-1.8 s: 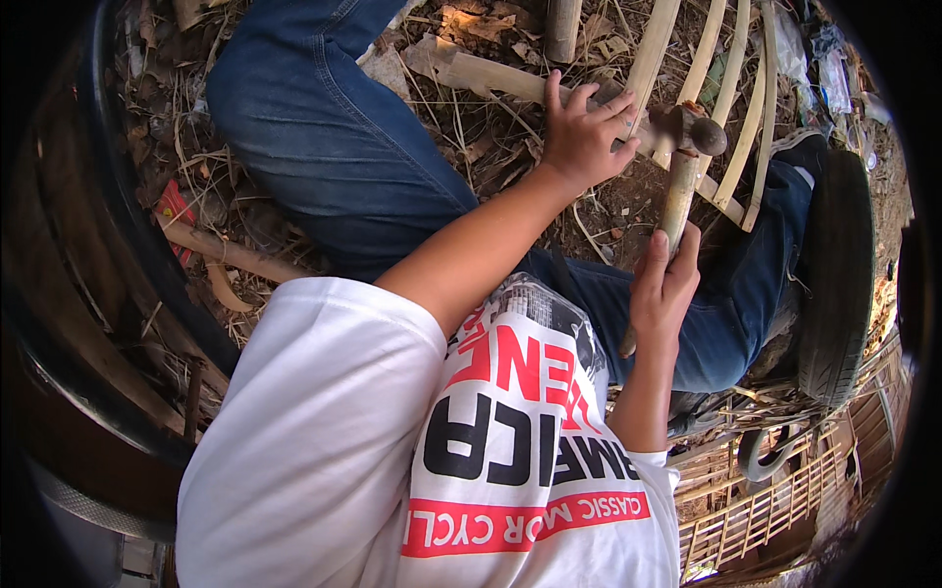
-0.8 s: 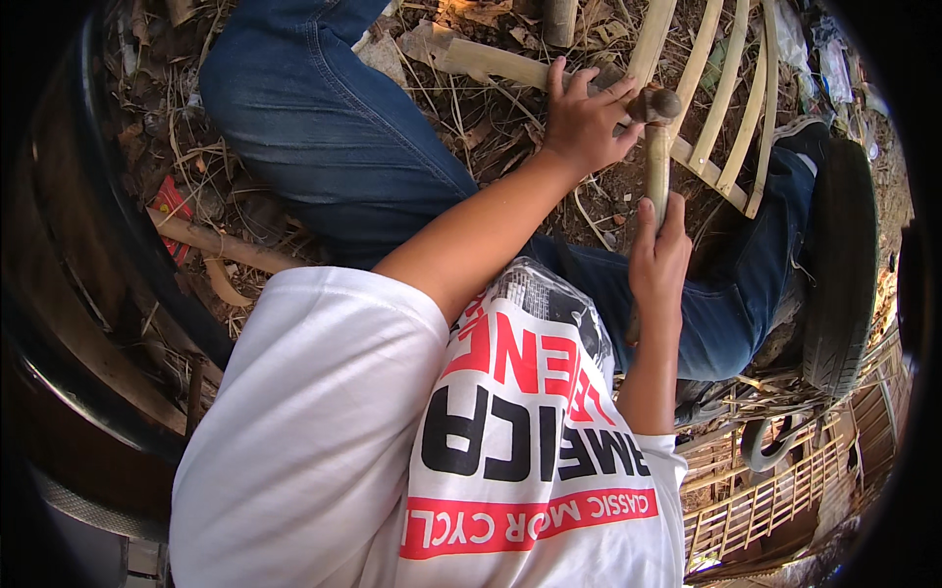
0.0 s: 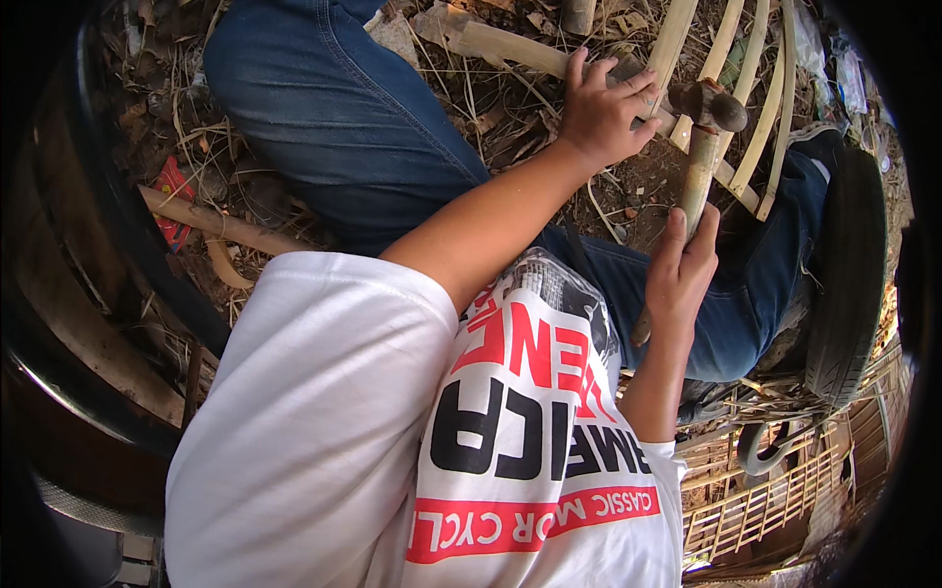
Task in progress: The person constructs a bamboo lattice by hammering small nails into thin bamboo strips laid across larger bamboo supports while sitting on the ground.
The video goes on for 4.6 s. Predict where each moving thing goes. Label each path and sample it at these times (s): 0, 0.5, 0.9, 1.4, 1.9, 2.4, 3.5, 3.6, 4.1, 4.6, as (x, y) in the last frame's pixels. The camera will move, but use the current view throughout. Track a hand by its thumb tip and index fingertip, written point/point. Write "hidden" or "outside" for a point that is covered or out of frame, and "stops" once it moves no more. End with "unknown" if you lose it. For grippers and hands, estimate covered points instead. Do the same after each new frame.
ball-peen hammer with wooden handle: (695, 188) (692, 211) (681, 203) (690, 192) (696, 189) (684, 182) (682, 216) stops
left hand: (655, 124)/(650, 102) (653, 126)/(653, 93) (648, 123)/(649, 93) (652, 123)/(650, 96) (656, 124)/(651, 102) (655, 121)/(654, 95) (636, 99)/(645, 96) (633, 100)/(643, 94) (628, 104)/(639, 95) (637, 112)/(655, 99)
right hand: (671, 208)/(678, 205) (686, 224)/(674, 233) (669, 221)/(667, 222) (669, 207)/(673, 204) (686, 208)/(678, 212) (679, 200)/(679, 203) (677, 224)/(661, 233) (676, 222)/(662, 225) (667, 219)/(663, 224) (672, 226)/(668, 229)

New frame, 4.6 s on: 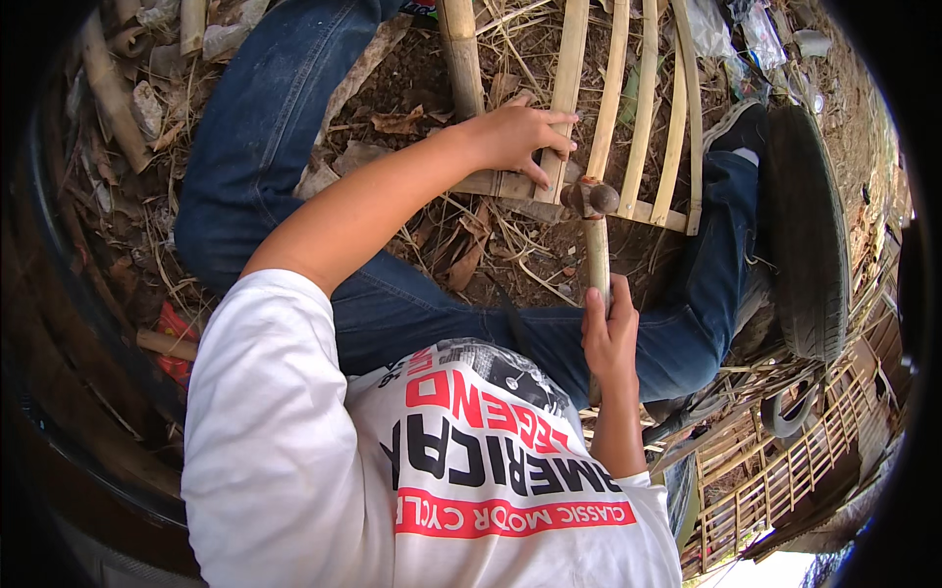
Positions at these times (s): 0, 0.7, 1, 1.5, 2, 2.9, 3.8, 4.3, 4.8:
right hand: (593, 286)/(593, 286) (583, 295)/(590, 290) (581, 292)/(590, 284) (582, 294)/(590, 286) (577, 290)/(586, 278) (580, 293)/(585, 285) (578, 305)/(583, 301) stops

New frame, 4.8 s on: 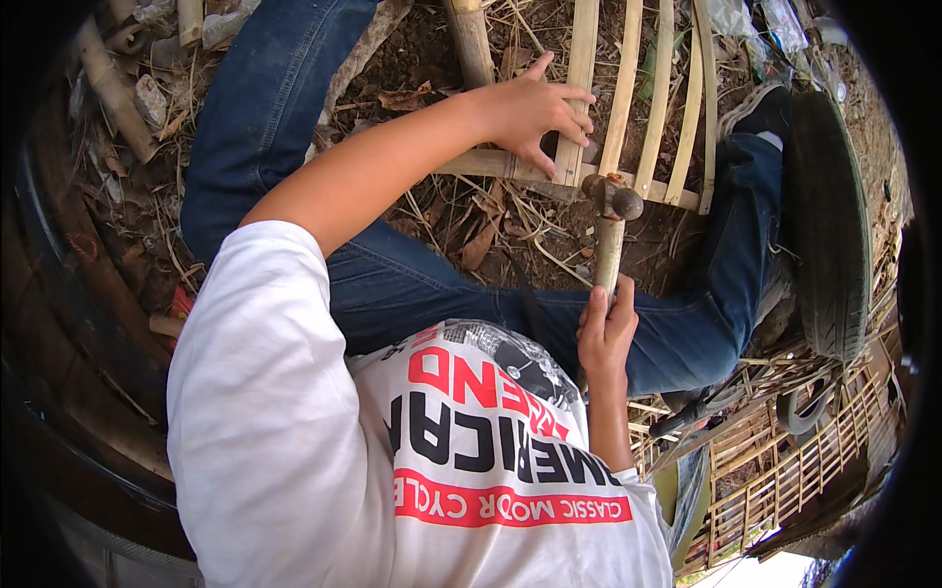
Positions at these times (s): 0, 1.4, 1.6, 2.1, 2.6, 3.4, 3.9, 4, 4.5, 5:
ball-peen hammer with wooden handle: (606, 263) (598, 246) (608, 245) (609, 246) (594, 239) (610, 248) (611, 249) (594, 249) (592, 239) (623, 248)
left hand: (548, 175)/(581, 145) (550, 176)/(585, 148) (549, 173)/(582, 147) (549, 172)/(580, 144) (546, 171)/(579, 148) (548, 159)/(576, 147) (541, 149)/(579, 147) (548, 149)/(586, 151) (537, 143)/(579, 150) (530, 137)/(576, 146)
right hand: (596, 286)/(599, 281) (591, 261)/(600, 261) (598, 271)/(603, 264) (599, 270)/(604, 264) (592, 258)/(596, 258) (598, 265)/(601, 265) (597, 272)/(603, 266) (588, 265)/(596, 263) (585, 257)/(595, 257) (609, 270)/(607, 259)

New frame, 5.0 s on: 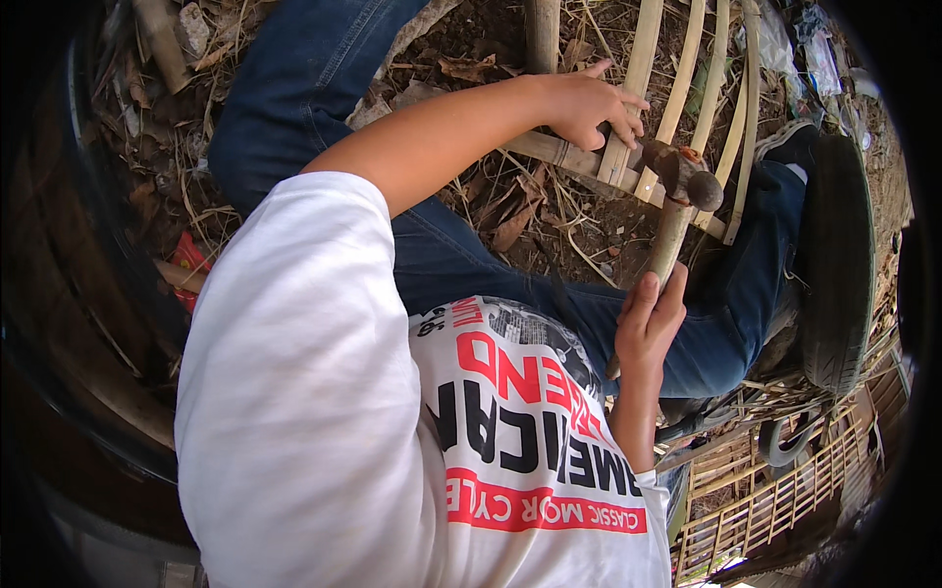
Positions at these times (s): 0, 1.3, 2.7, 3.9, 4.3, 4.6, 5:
ball-peen hammer with wooden handle: (665, 250) (628, 248) (638, 251) (667, 256) (661, 253) (634, 244) (614, 249)
left hand: (584, 131)/(626, 148) (574, 177)/(634, 156) unknown
right hand: (651, 269)/(647, 259) (620, 263)/(625, 265) (639, 270)/(640, 265) (646, 275)/(647, 269) (638, 268)/(643, 267) (631, 267)/(633, 266) (612, 275)/(619, 269)

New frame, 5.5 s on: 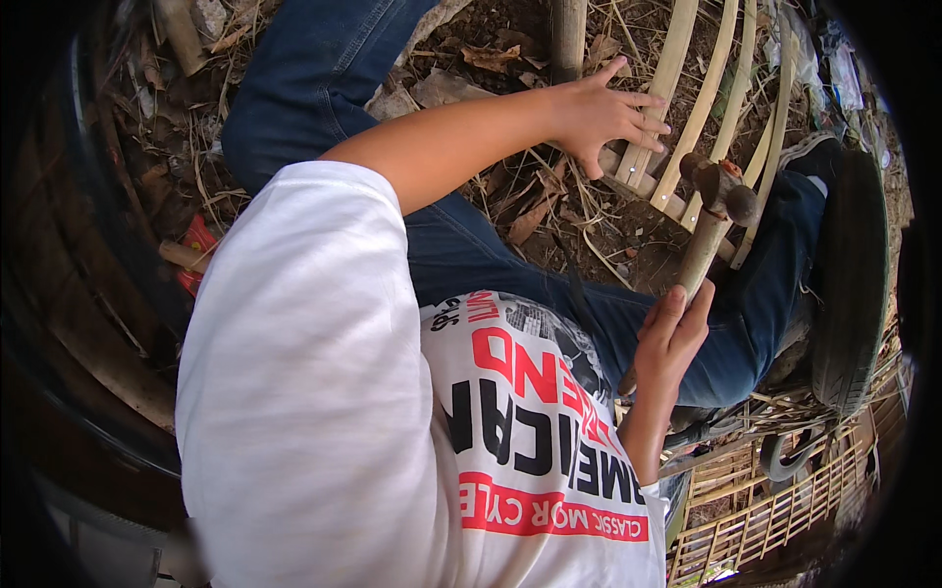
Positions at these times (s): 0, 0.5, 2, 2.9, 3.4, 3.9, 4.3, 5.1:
ball-peen hammer with wooden handle: (698, 257) (660, 245) (683, 278) (668, 269) (660, 264) (680, 216) (676, 189) (674, 180)
bamboo slat lattice: (711, 90) (711, 90) (711, 90) (711, 90) (719, 97) (719, 102) (719, 99) (741, 108)
left hand: (591, 166)/(658, 151) (592, 164)/(660, 153) (576, 157)/(656, 136) (607, 135)/(603, 56) (635, 99)/(621, 37) (638, 106)/(622, 37) (640, 109)/(631, 41) (671, 111)/(676, 70)
right hand: (673, 275)/(667, 275) (651, 259)/(653, 264) (679, 283)/(662, 291) (657, 266)/(653, 275) (643, 261)/(646, 269) (668, 204)/(677, 205) (671, 175)/(679, 177) (660, 178)/(677, 176)

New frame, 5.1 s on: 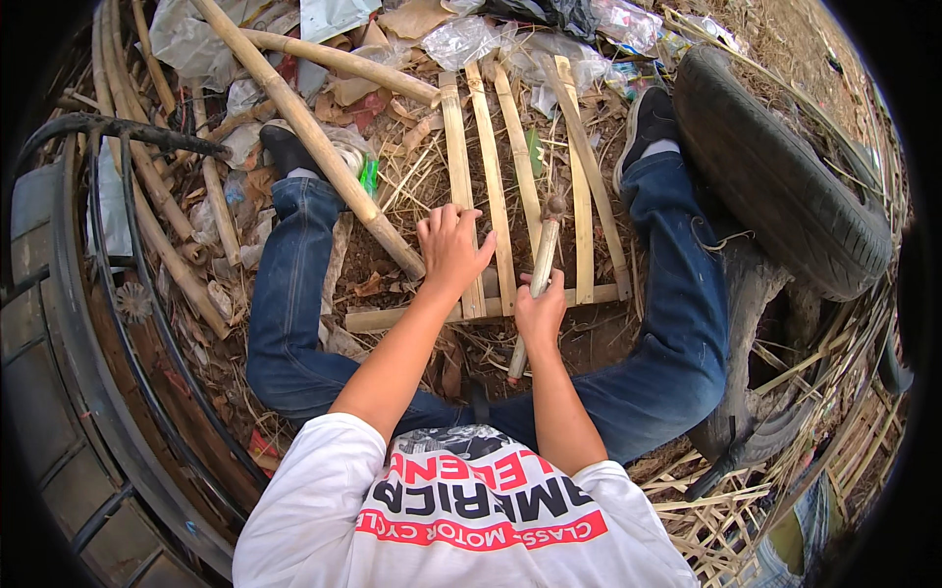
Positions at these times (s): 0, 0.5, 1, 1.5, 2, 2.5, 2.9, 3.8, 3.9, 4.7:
ball-peen hammer with wooden handle: (539, 279) (550, 284) (583, 285) (612, 299) (589, 296) (535, 308) (492, 365) (496, 365) (495, 366) (503, 368)
left hand: (493, 237)/(473, 207) (511, 244)/(486, 208) (534, 235)/(506, 209) (542, 238)/(517, 201) (507, 238)/(484, 193) (405, 278)/(390, 253) (327, 235)/(322, 224) outside outside outside/(207, 559)
right hand: (525, 288)/(541, 274) (536, 288)/(550, 275) (564, 286)/(577, 273) (591, 309)/(600, 288) (565, 308)/(573, 294) (524, 329)/(535, 304) (516, 383)/(503, 353) (506, 375)/(492, 353) (506, 377)/(493, 355) (491, 383)/(483, 360)

